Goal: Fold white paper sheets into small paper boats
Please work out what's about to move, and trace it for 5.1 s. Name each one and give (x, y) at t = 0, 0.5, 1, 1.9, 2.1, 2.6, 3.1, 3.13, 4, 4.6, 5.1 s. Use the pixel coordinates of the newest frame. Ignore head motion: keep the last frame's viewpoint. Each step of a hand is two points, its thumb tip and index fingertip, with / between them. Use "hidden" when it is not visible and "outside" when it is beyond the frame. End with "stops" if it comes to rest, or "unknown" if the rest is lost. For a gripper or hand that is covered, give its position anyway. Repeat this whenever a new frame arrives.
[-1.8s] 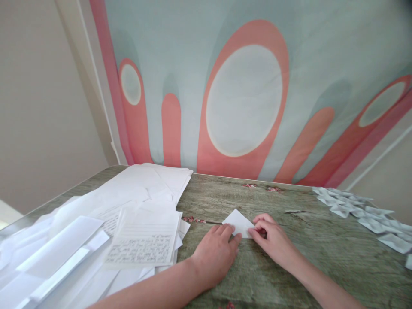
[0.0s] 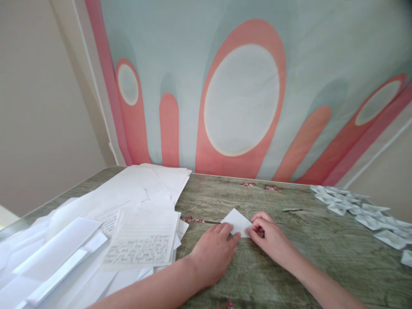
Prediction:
right hand: (250, 229)/(254, 235) (250, 229)/(255, 235) (249, 232)/(251, 234) (250, 232)/(254, 240) (250, 233)/(254, 238) (250, 229)/(254, 236) (250, 229)/(254, 236) (250, 229)/(254, 236) (251, 229)/(252, 230) (252, 240)/(243, 236) (254, 242)/(243, 238)

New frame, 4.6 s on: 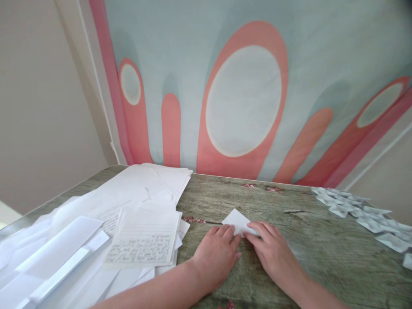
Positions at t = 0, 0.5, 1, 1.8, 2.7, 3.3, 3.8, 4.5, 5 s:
small folded white paper: (238, 222) (239, 222) (240, 225) (239, 222) (238, 225) (238, 228) stops
left hand: (242, 254)/(241, 237) (242, 254)/(242, 237) (241, 255)/(241, 239) (242, 255)/(242, 236) (228, 240)/(236, 235) (234, 244)/(236, 244) (239, 254)/(240, 255) (237, 236)/(238, 241) (234, 234)/(233, 237)
right hand: (253, 241)/(244, 237) (255, 243)/(244, 239) (272, 243)/(259, 237) (257, 251)/(244, 237) (260, 244)/(244, 235) (259, 244)/(243, 237) (251, 241)/(245, 241) (253, 242)/(245, 241) (272, 248)/(244, 239)

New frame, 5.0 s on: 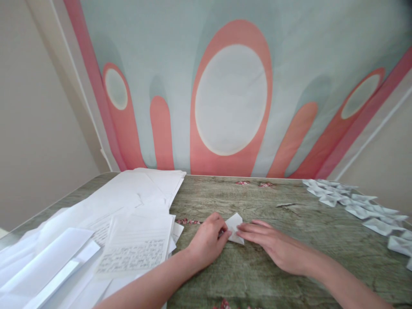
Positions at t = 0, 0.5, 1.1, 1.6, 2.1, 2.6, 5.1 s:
left hand: (228, 233)/(227, 236) (227, 232)/(227, 235) (227, 233)/(231, 230) (229, 234)/(235, 232) (230, 233)/(235, 233) (235, 253)/(238, 234) unknown
right hand: (265, 243)/(237, 236) (277, 249)/(239, 245) (273, 249)/(239, 246) (269, 248)/(237, 246) (263, 248)/(235, 241) (252, 249)/(232, 239) (243, 256)/(230, 243)

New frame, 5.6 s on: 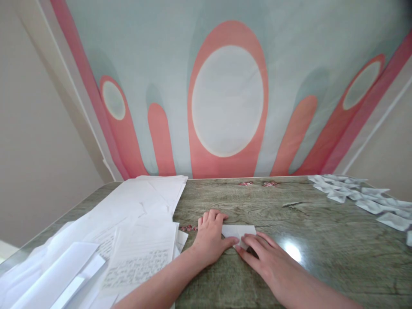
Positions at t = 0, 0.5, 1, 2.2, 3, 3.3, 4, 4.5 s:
small folded white paper: (237, 233) (237, 235) (239, 236) (241, 239) stops
left hand: (235, 240)/(228, 220) (229, 237)/(224, 228) (232, 240)/(226, 228) (235, 244)/(229, 231) (235, 245)/(229, 231) (235, 245)/(230, 231) (236, 246)/(236, 231) (236, 246)/(237, 235)
right hand: (253, 261)/(237, 249) (257, 261)/(240, 257) (249, 239)/(245, 229) (252, 243)/(250, 232) (251, 244)/(246, 231) stops

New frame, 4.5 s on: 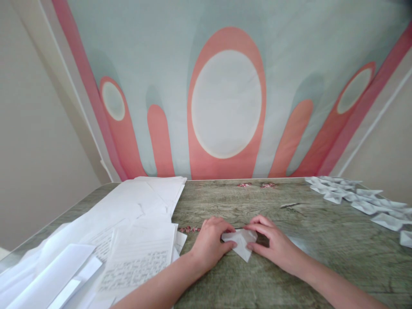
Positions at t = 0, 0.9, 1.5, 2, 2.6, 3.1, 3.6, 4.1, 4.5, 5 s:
left hand: (235, 247)/(236, 236) (236, 246)/(244, 243) (237, 246)/(243, 245) (248, 259)/(242, 244) (250, 265)/(243, 245) (250, 259)/(244, 234) (243, 258)/(231, 234) (236, 250)/(227, 235) (229, 236)/(224, 238) (231, 242)/(226, 227)
right hand: (250, 245)/(245, 233) (249, 245)/(246, 243) (250, 247)/(244, 244) (252, 247)/(248, 246) (267, 246)/(258, 243) (254, 241)/(244, 234) (254, 242)/(246, 237) (264, 237)/(256, 238) (260, 234)/(258, 242) (255, 233)/(252, 226)

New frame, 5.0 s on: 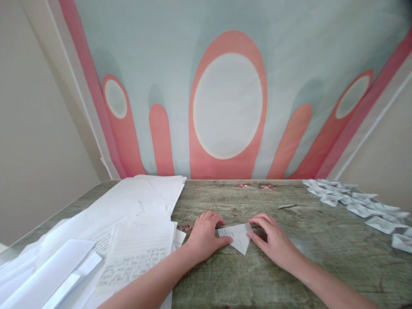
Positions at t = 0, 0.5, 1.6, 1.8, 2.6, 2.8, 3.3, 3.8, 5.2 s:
small folded white paper: (237, 236) (236, 243) (239, 235) (239, 233) (237, 231) (237, 231) (241, 232) (239, 229) (236, 227)
left hand: (229, 241)/(224, 227) (229, 252)/(224, 237) (227, 241)/(235, 242) (231, 243)/(235, 243) (230, 233)/(229, 237) (230, 234)/(229, 235) (242, 253)/(243, 231) unknown
right hand: (252, 232)/(250, 226) (250, 243)/(245, 228) (254, 239)/(250, 243) (253, 240)/(249, 244) (249, 232)/(251, 240) (248, 232)/(251, 238) (247, 230)/(250, 238) (248, 229)/(251, 237) (252, 242)/(239, 237)

